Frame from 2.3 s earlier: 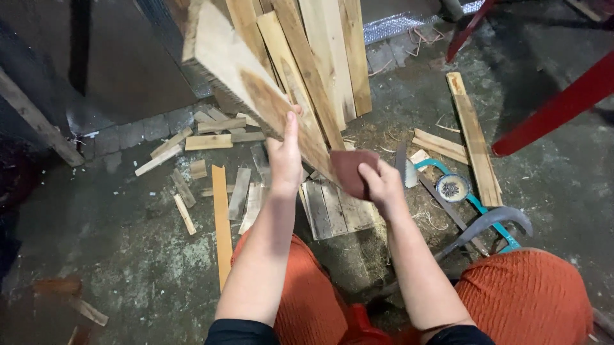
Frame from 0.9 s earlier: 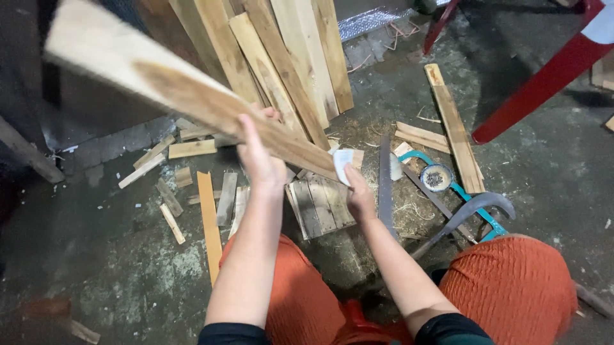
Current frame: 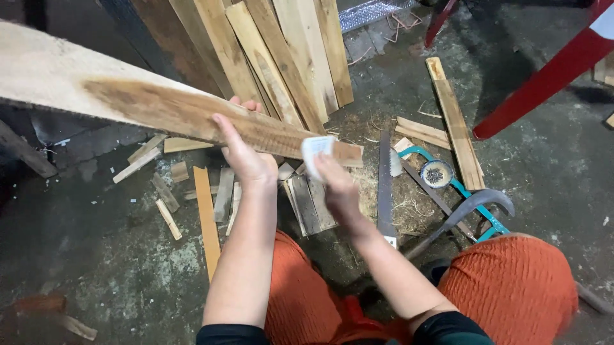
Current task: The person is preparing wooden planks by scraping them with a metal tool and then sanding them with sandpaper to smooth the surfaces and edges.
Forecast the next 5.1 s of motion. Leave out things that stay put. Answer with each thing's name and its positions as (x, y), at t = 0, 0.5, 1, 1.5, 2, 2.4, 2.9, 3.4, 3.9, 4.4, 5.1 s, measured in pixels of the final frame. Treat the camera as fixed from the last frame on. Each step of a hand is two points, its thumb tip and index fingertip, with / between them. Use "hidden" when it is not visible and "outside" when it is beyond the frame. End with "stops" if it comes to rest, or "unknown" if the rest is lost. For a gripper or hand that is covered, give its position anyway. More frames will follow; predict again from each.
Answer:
wooden plank with a dark brown streak: (197, 113) (193, 115) (229, 97) (352, 101) (360, 99) (346, 96) (338, 86) (330, 86) (310, 87) (301, 100) (306, 93)
piece of sandpaper, red with white back: (317, 155) (350, 151) (350, 164) (379, 126) (401, 100) (360, 133) (354, 135) (346, 67) (321, 60) (340, 106) (340, 85)
left hand: (210, 118)/(234, 99) (200, 117)/(233, 96) (272, 107)/(273, 100) (350, 141)/(343, 133) (356, 141)/(350, 132) (346, 138)/(338, 127) (340, 134)/(336, 125) (337, 148)/(323, 105) (314, 125)/(294, 91) (326, 128)/(293, 101) (317, 118)/(296, 114)
right hand: (326, 172)/(317, 159) (352, 173)/(343, 157) (348, 186)/(341, 171) (377, 142)/(370, 119) (395, 129)/(393, 110) (364, 148)/(350, 121) (363, 153)/(345, 123) (359, 112)/(335, 74) (339, 106)/(306, 67) (353, 134)/(330, 95) (354, 109)/(332, 64)

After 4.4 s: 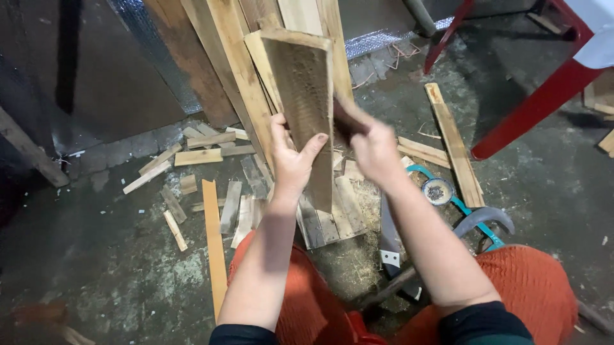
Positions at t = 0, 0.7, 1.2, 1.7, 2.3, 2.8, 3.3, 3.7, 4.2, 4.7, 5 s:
wooden plank with a dark brown streak: (307, 110) (312, 104) (311, 102) (293, 114) (275, 114) (264, 120) (276, 129) (269, 128) (303, 106) (297, 99) (320, 92)
piece of sandpaper, red with white back: (342, 117) (344, 97) (336, 139) (333, 159) (308, 131) (295, 105) (324, 159) (322, 89) (340, 103) (331, 152) (337, 159)
left hand: (330, 137)/(300, 112) (322, 128)/(302, 124) (322, 133)/(309, 132) (312, 134)/(274, 110) (310, 178)/(280, 106) (302, 167)/(289, 123) (296, 158)/(296, 151) (291, 148)/(290, 144) (321, 139)/(313, 137) (312, 135)/(317, 141) (343, 139)/(337, 138)
right hand: (355, 143)/(333, 107) (356, 120)/(337, 78) (348, 163)/(333, 136) (341, 169)/(323, 146) (315, 184)/(303, 143) (308, 161)/(293, 126) (334, 178)/(314, 157) (325, 142)/(319, 105) (343, 140)/(335, 113) (334, 180)/(324, 158) (332, 180)/(327, 162)

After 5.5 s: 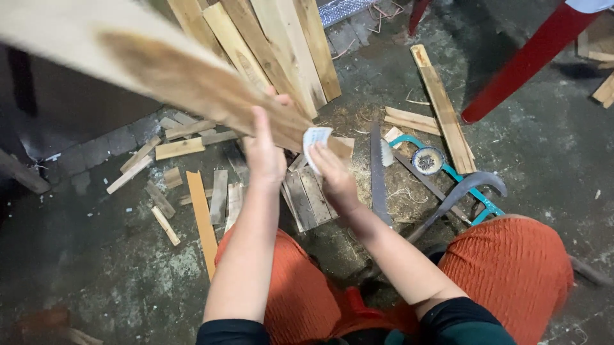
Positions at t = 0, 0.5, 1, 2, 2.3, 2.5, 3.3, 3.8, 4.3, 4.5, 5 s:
wooden plank with a dark brown streak: (197, 84) (174, 113) (179, 109) (206, 117) (206, 86) (188, 99) (184, 133) (180, 128) (171, 131) (176, 132) (186, 130)
piece of sandpaper, red with white back: (316, 146) (303, 149) (345, 130) (349, 139) (335, 137) (322, 144) (341, 147) (365, 149) (339, 168) (308, 204) (308, 204)
left hand: (262, 95)/(278, 90) (189, 117)/(217, 94) (203, 112)/(214, 108) (250, 129)/(230, 116) (227, 107)/(241, 91) (202, 112)/(216, 93) (155, 129)/(174, 115) (154, 118)/(164, 104) (157, 114)/(167, 113) (157, 115)/(160, 110) (158, 117)/(168, 107)
right hand: (322, 164)/(311, 147) (314, 166)/(299, 154) (338, 152)/(331, 140) (340, 167)/(321, 147) (333, 160)/(315, 145) (323, 165)/(310, 151) (349, 164)/(337, 145) (370, 156)/(376, 151) (349, 178)/(347, 170) (339, 177)/(344, 166) (351, 145)/(353, 139)

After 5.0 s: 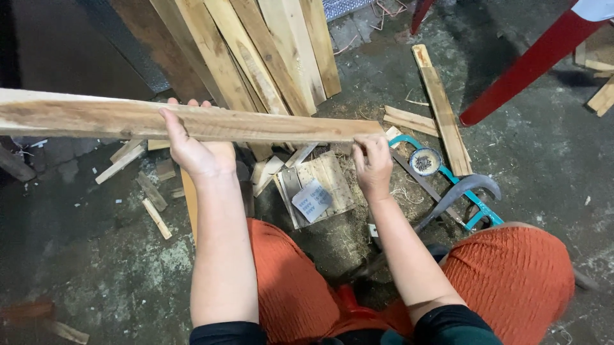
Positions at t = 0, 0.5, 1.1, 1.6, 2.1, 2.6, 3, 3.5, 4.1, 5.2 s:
wooden plank with a dark brown streak: (187, 123) (192, 123) (192, 123) (202, 120) (201, 121) (196, 123) (199, 120) (203, 125) (202, 130) (202, 131)
left hand: (158, 109)/(169, 99) (159, 108)/(172, 98) (146, 110)/(161, 93) (143, 109)/(160, 82) (134, 112)/(153, 84) (124, 117)/(143, 96) (120, 120)/(137, 97) (123, 117)/(140, 90) (113, 123)/(127, 95) (108, 126)/(128, 100)
right hand: (353, 143)/(356, 137) (367, 140)/(364, 142) (391, 138)/(379, 148) (372, 138)/(364, 145) (371, 141)/(367, 151) (358, 161)/(361, 169) (359, 148)/(352, 145) (365, 144)/(358, 149) (357, 166)/(369, 176) (352, 164)/(363, 178)

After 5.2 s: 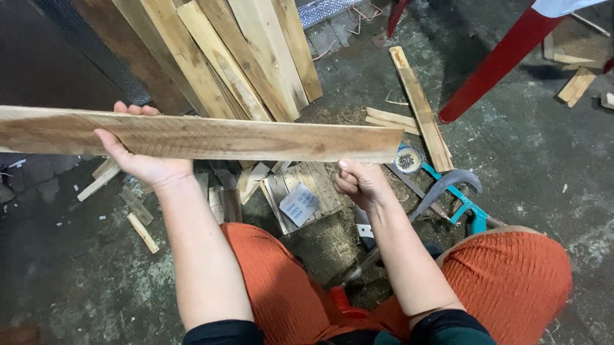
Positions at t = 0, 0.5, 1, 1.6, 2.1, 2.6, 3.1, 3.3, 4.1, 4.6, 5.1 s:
left hand: (97, 135)/(116, 109) (94, 136)/(111, 109) (101, 132)/(122, 109) (111, 145)/(127, 125) (98, 136)/(113, 111) (92, 138)/(109, 108) (84, 141)/(99, 112) (90, 138)/(106, 110) (84, 142)/(101, 112) (86, 137)/(106, 111) (110, 127)/(124, 105)
right hand: (341, 162)/(352, 175) (342, 173)/(352, 180) (351, 186)/(353, 190) (351, 163)/(348, 161) (361, 140)/(354, 150) (358, 143)/(353, 149) (354, 157)/(359, 163) (351, 151)/(351, 158) (353, 155)/(366, 169) (349, 176)/(343, 178) (363, 144)/(361, 154)

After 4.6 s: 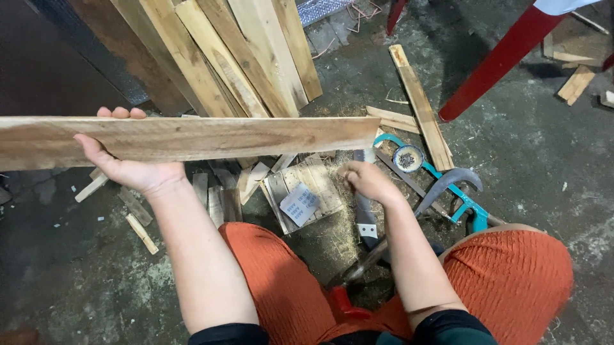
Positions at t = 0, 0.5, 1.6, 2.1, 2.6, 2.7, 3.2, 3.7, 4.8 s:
wooden plank with a dark brown streak: (187, 139) (186, 135) (170, 145) (178, 137) (180, 143) (180, 144) (178, 144) (148, 156) (137, 166)
long-handled hooked machete: (417, 214) (417, 214) (417, 214) (417, 214) (417, 214) (417, 214) (412, 200) (286, 139) hidden
left hand: (78, 142)/(98, 115) (103, 131)/(118, 108) (114, 113)/(126, 140) (115, 124)/(130, 129) (91, 152)/(98, 150) (90, 152)/(95, 147) (93, 155)/(99, 151) (72, 182)/(98, 177) (38, 225)/(67, 208)
right hand: (347, 177)/(341, 178) (360, 145)/(358, 155) (342, 174)/(340, 166) (361, 148)/(358, 152) (387, 204)/(398, 195) (393, 204)/(409, 190) (406, 205)/(414, 207) (329, 176)/(338, 167) (338, 160)/(348, 161)

